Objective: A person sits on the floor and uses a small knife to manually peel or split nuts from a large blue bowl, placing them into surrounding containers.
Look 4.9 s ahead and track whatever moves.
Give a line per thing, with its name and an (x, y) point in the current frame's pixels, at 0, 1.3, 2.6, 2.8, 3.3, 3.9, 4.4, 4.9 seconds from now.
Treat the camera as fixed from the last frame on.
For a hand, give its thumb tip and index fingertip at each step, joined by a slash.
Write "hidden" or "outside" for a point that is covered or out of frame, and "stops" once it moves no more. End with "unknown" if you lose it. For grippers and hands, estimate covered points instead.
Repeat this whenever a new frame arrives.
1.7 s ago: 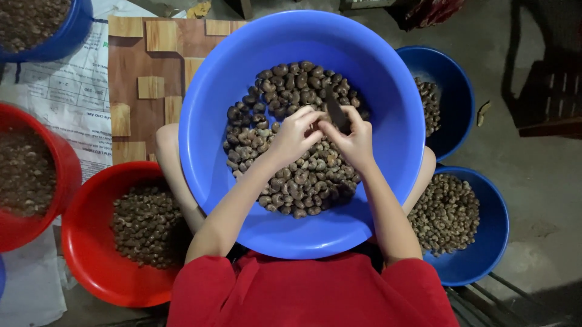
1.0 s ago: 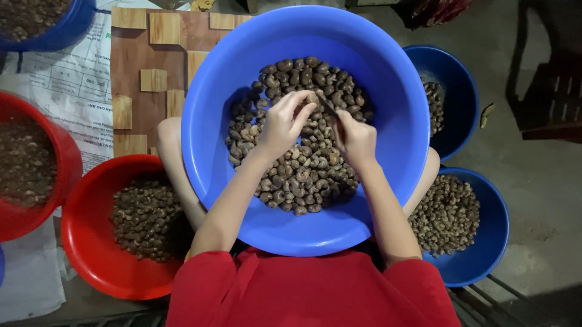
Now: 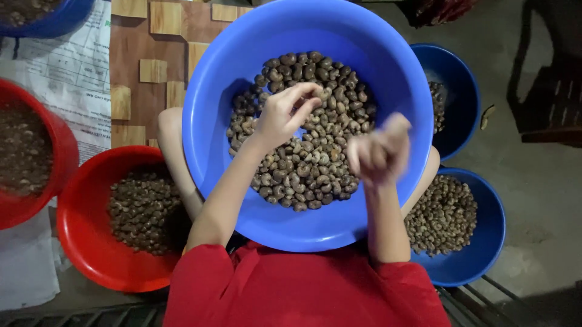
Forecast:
small dark-bladed knife: hidden hidden (343, 94) (351, 97) (339, 101) (337, 100) (352, 100) (334, 106)
brown cashew nut: (321, 94) (311, 76) (330, 105) (332, 106) (319, 95) (324, 105) (332, 112) (320, 104)
left hand: (316, 98)/(319, 87) (306, 88)/(308, 74) (333, 117)/(334, 95) (336, 117)/(338, 98) (315, 102)/(315, 93) (318, 113)/(326, 112) (328, 118)/(327, 106) (325, 115)/(315, 127)
right hand: (383, 133)/(392, 147) (370, 149)/(380, 149) (338, 109)/(332, 108) (338, 108)/(335, 107) (345, 110)/(344, 110) (346, 111)/(346, 110) (345, 112)/(346, 109) (340, 112)/(339, 114)

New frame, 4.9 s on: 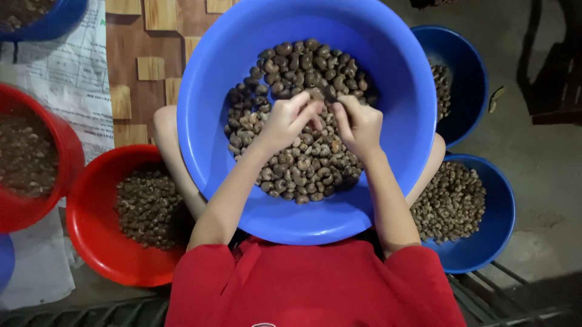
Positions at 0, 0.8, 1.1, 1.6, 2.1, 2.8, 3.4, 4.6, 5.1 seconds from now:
small dark-bladed knife: (331, 97) (430, 83) (438, 70) (350, 86) (347, 88) (330, 87) (336, 84) (341, 91) (343, 91)
brown cashew nut: hidden hidden hidden (324, 96) (329, 96) (311, 76) (317, 85) (312, 90) (326, 110)
left hand: (321, 107)/(312, 119) (314, 127)/(307, 126) (309, 133)/(305, 135) (322, 100)/(321, 99) (319, 96)/(330, 106) (303, 83)/(317, 91) (314, 94)/(314, 85) (314, 97)/(311, 86) (325, 116)/(325, 103)
right hand: (337, 103)/(337, 104) (408, 77)/(411, 76) (420, 68)/(427, 65) (342, 97)/(345, 96) (337, 99)/(337, 98) (335, 97)/(340, 105) (338, 95)/(345, 104) (349, 102)/(359, 110) (338, 102)/(335, 107)

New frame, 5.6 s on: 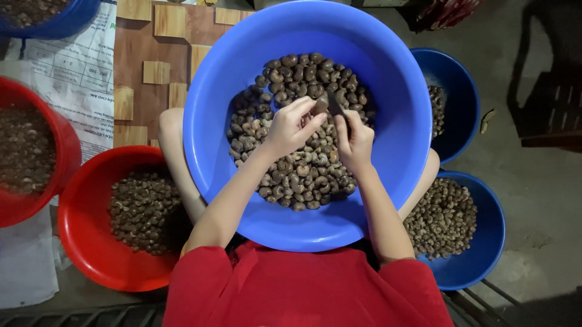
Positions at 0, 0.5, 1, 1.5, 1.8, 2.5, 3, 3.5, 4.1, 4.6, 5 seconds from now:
small dark-bladed knife: (335, 106) (339, 107) (337, 113) (403, 98) (516, 91) (415, 47) (349, 80) (350, 87) (347, 80) (344, 84) (339, 86)
brown cashew nut: (319, 106) (320, 101) (320, 106) (376, 106) hidden hidden hidden hidden hidden hidden hidden
brown cashew nut: hidden hidden hidden hidden hidden (323, 99) (318, 70) (315, 76) (330, 97) (322, 84) (311, 82)
left hand: (323, 114)/(320, 113) (317, 109)/(315, 120) (314, 113)/(312, 129) (326, 133)/(322, 134) (284, 143)/(280, 148) (319, 103)/(316, 111) (315, 77)/(319, 77) (314, 83)/(317, 84) (324, 109)/(321, 95) (320, 95)/(321, 82) (309, 88)/(307, 77)
right hand: (339, 117)/(335, 117) (343, 113)/(343, 114) (341, 119)/(340, 119) (382, 101)/(385, 101) (492, 94)/(516, 91) (409, 59)/(409, 60) (351, 90)/(353, 89) (351, 93)/(351, 95) (343, 95)/(341, 105) (341, 96)/(340, 97) (343, 99)/(346, 102)

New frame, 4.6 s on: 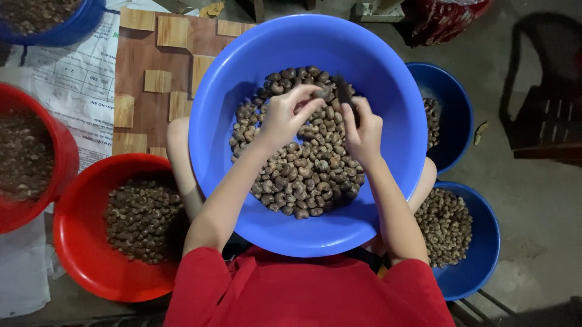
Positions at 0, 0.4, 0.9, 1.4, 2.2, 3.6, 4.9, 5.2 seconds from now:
small dark-bladed knife: (344, 94) (340, 96) (337, 101) (334, 105) (422, 84) (353, 95) (357, 98) (360, 93)
brown cashew nut: (324, 94) (313, 92) (325, 109) (318, 101) hidden hidden hidden hidden
left hand: (322, 104)/(323, 92) (311, 97)/(309, 87) (324, 115)/(326, 103) (321, 109)/(321, 105) (349, 136)/(343, 132) (340, 112)/(341, 94) (326, 106)/(326, 102) (331, 109)/(330, 100)
right hand: (341, 106)/(340, 107) (343, 109)/(346, 112) (332, 114)/(331, 109) (343, 109)/(339, 108) (398, 84)/(407, 81) (344, 103)/(348, 93) (354, 105)/(352, 105) (356, 98)/(357, 104)

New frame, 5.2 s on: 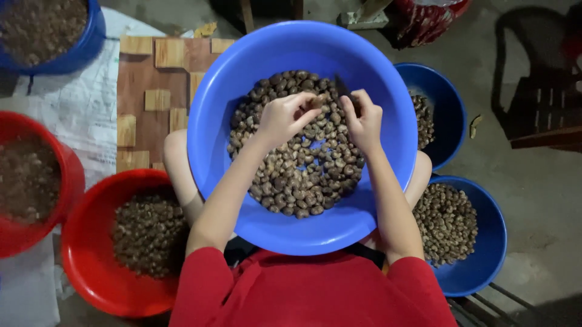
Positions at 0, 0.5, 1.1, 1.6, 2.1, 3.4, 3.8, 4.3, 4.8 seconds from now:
small dark-bladed knife: (345, 94) (340, 89) (332, 91) (339, 88) (337, 93) (365, 78) (341, 94) (345, 96) (330, 98)
brown cashew nut: (319, 101) (328, 102) (312, 94) (328, 110) (313, 95) hidden hidden hidden hidden
brown cashew nut: hidden hidden hidden hidden hidden (331, 117) (331, 111) (333, 113) (313, 94)
left hand: (317, 111)/(316, 102) (319, 108)/(322, 97) (307, 102)/(306, 92) (329, 116)/(329, 99) (311, 101)/(314, 100) (325, 124)/(323, 115) (326, 116)/(329, 103) (319, 109)/(326, 106) (311, 100)/(319, 100)
right hand: (341, 99)/(342, 104) (334, 99)/(331, 100) (336, 99)/(337, 102) (336, 102)/(329, 107) (339, 101)/(334, 108) (358, 91)/(359, 95) (338, 107)/(334, 114) (338, 109)/(335, 105) (337, 106)/(338, 111)

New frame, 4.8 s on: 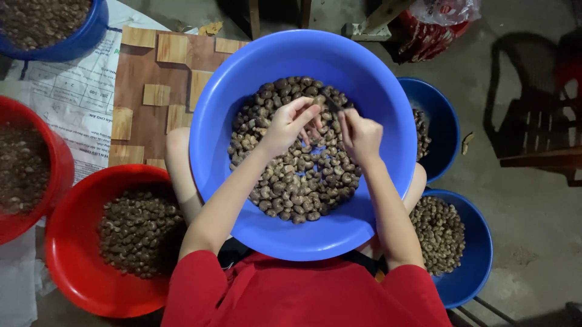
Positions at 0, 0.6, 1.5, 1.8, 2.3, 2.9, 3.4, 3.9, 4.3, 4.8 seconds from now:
small dark-bladed knife: (335, 106) (343, 105) (336, 107) (335, 108) (339, 107) (336, 116) (347, 109) (466, 104) (418, 98) (340, 112)
brown cashew nut: (319, 101) (317, 106) (314, 100) (310, 100) (328, 124) (316, 110) (322, 121) hidden hidden hidden
left hand: (317, 106)/(324, 107) (315, 113)/(313, 102) (313, 108)/(313, 94) (310, 105)/(312, 92) (322, 126)/(329, 116) (316, 118)/(319, 115) (323, 129)/(317, 120) (322, 134)/(333, 120) (328, 133)/(330, 125) (332, 134)/(325, 122)
right hand: (341, 114)/(342, 119) (346, 116)/(349, 121) (337, 115)/(341, 122) (340, 116)/(344, 125) (336, 119)/(330, 118) (340, 118)/(342, 127) (333, 117)/(337, 124) (438, 94)/(466, 99) (405, 95)/(418, 94) (331, 123)/(335, 123)

